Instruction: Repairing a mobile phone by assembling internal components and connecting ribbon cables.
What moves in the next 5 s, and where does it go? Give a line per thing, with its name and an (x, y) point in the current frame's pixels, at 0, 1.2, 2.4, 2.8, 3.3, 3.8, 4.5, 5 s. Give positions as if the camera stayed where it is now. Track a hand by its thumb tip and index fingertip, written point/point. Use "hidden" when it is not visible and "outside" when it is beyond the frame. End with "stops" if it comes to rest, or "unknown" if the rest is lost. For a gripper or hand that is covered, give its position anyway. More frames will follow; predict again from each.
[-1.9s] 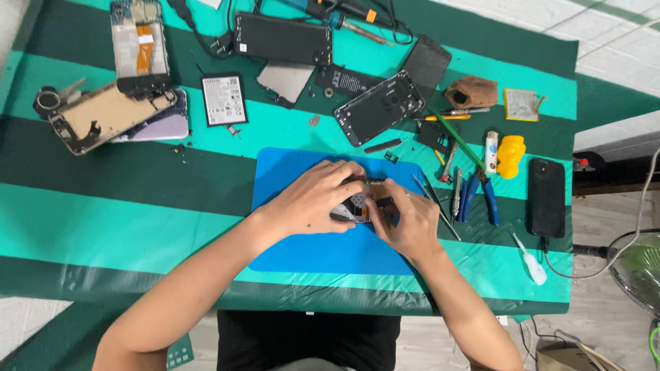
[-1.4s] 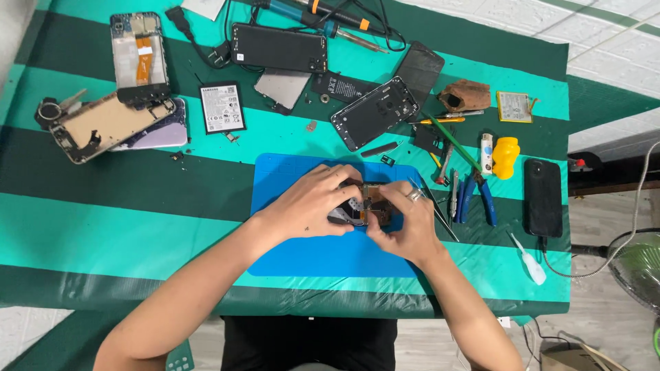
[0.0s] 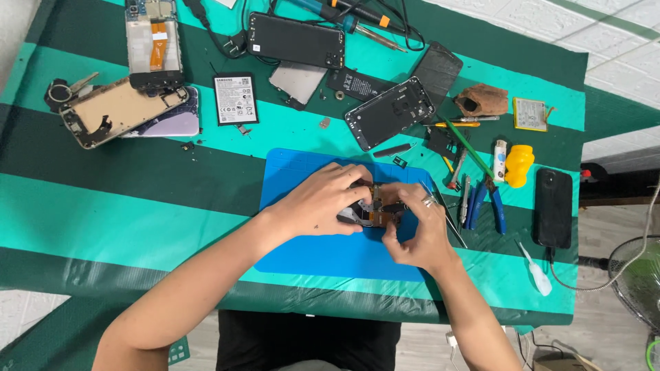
black precision screwdriver: (394, 208) (395, 209) (418, 199) (417, 199) (417, 199) (421, 197) (412, 198) (414, 187)
left hand: (358, 229)/(363, 202) (360, 227)/(370, 197) (287, 149)/(282, 152) (280, 150)/(276, 157) (279, 151)/(276, 156) (281, 158)/(279, 154) (277, 148)/(278, 152) (354, 212)/(351, 209)
right hand: (386, 213)/(395, 190) (384, 213)/(397, 191) (405, 202)/(441, 177) (404, 202)/(438, 177) (403, 204)/(438, 176) (404, 200)/(436, 171) (396, 202)/(422, 170) (397, 195)/(423, 159)

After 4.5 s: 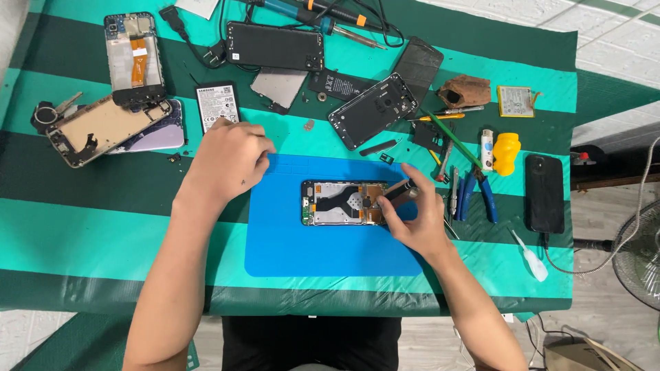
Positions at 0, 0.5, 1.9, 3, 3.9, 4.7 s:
left hand: (263, 154)/(265, 158) (342, 212)/(339, 209) (359, 217)/(348, 222) (360, 219)/(349, 221) (361, 220)/(366, 216) (361, 217)/(353, 211)

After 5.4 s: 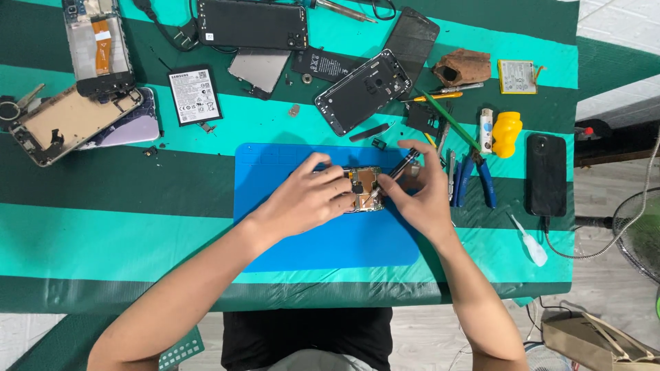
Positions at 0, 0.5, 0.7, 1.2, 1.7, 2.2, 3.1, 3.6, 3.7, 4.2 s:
black precision screwdriver: (400, 167) (416, 157) (415, 156) (416, 157) (415, 156) (419, 158) (368, 196) (371, 202) (372, 202) (373, 210)
left hand: (352, 199)/(346, 199) (352, 202)/(344, 204) (350, 202)/(339, 203) (357, 203)/(340, 206) (361, 205)/(358, 201) (344, 179)/(349, 179) (343, 181)/(349, 181) (349, 195)/(349, 190) (345, 197)/(348, 188) (342, 199)/(349, 192)
right hand: (379, 180)/(400, 142) (402, 159)/(426, 130) (401, 159)/(425, 132) (402, 160)/(425, 133) (401, 159)/(424, 129) (405, 162)/(427, 128) (337, 191)/(350, 187) (341, 194)/(347, 195) (343, 195)/(348, 196) (344, 196)/(347, 200)

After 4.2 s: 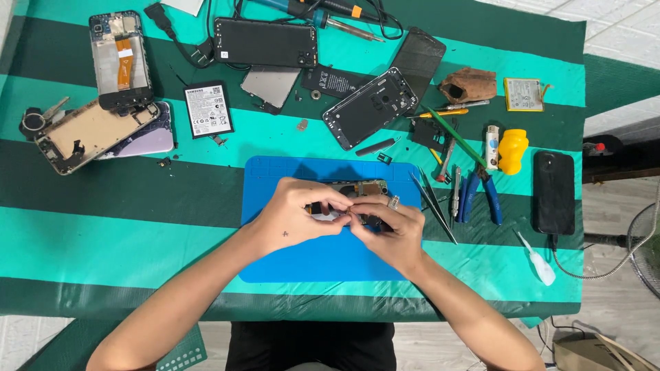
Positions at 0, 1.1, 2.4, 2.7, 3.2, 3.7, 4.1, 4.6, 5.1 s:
black precision screwdriver: (376, 224) (383, 218) (383, 212) (382, 209) (377, 210) (380, 209) (381, 215) (386, 216) (400, 205)
left hand: (345, 213)/(352, 206) (342, 221)/(357, 196) (347, 209)/(360, 184) (347, 204)/(357, 181) (345, 204)/(352, 177) (347, 212)/(355, 179) (312, 205)/(319, 191) (312, 221)/(310, 203) (317, 203)/(316, 188)
right hand: (348, 209)/(351, 214) (361, 208)/(355, 210) (356, 206)/(356, 204) (358, 202)/(358, 203) (354, 203)/(357, 208) (357, 199)/(358, 206) (373, 209)/(362, 208) (373, 217)/(370, 213) (393, 198)/(401, 206)

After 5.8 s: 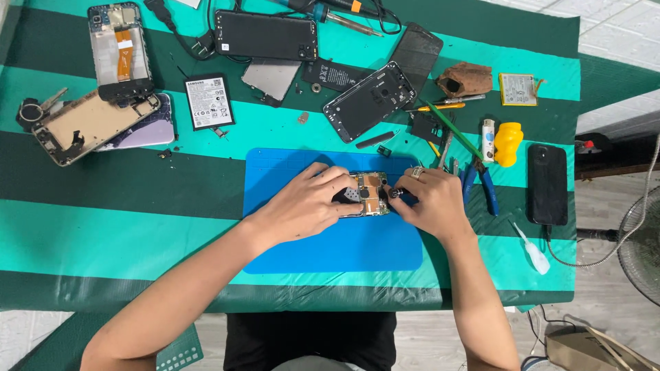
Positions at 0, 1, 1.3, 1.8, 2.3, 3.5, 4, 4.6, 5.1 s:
black precision screwdriver: (399, 193) (398, 176) (413, 173) (403, 148) (399, 157) (397, 157) (399, 158) (403, 156) (407, 153)
left hand: (338, 202)/(356, 210) (345, 194)/(341, 181) (350, 187)/(348, 181) (349, 183)/(348, 181) (349, 193)/(351, 177) (312, 223)/(338, 180) (296, 195)/(337, 171) (305, 212)/(312, 198) (298, 199)/(312, 171)
right hand: (396, 190)/(398, 192) (398, 177)/(392, 172) (410, 170)/(402, 165) (392, 151)/(402, 139) (389, 156)/(414, 133) (386, 158)/(412, 136) (387, 160)/(420, 140) (391, 157)/(424, 138) (400, 150)/(427, 133)

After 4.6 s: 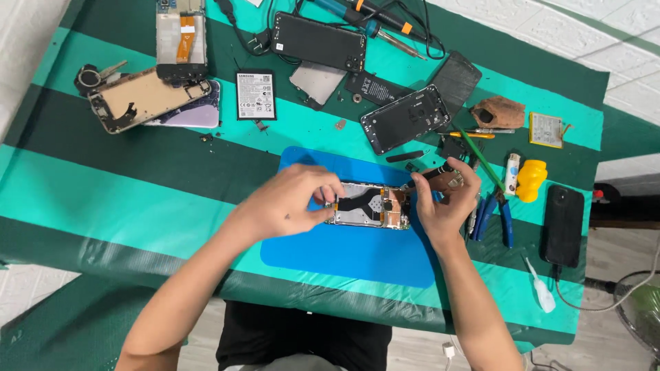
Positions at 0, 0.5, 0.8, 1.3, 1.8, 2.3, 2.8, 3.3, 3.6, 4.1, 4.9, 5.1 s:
black precision screwdriver: (430, 174) (436, 172) (439, 169) (435, 169) (434, 169) (438, 170) (353, 218) hidden hidden hidden hidden (335, 199)
left hand: (331, 214)/(339, 201) (324, 200)/(342, 176) (331, 197)/(344, 173) (325, 196)/(338, 174) (321, 197)/(334, 171) (322, 206)/(323, 173) (329, 228)/(335, 169) (327, 232)/(332, 165) (326, 229)/(332, 163) (325, 229)/(332, 161) (325, 229)/(330, 158) (326, 228)/(330, 156)
right hand: (418, 174)/(453, 160) (430, 168)/(460, 156) (434, 165)/(467, 151) (431, 165)/(462, 150) (429, 164)/(462, 148) (436, 166)/(467, 148) (350, 224)/(341, 216) (337, 202)/(326, 208) (333, 209)/(326, 212) (337, 209)/(334, 202) (341, 205)/(334, 206) (338, 201)/(331, 201)

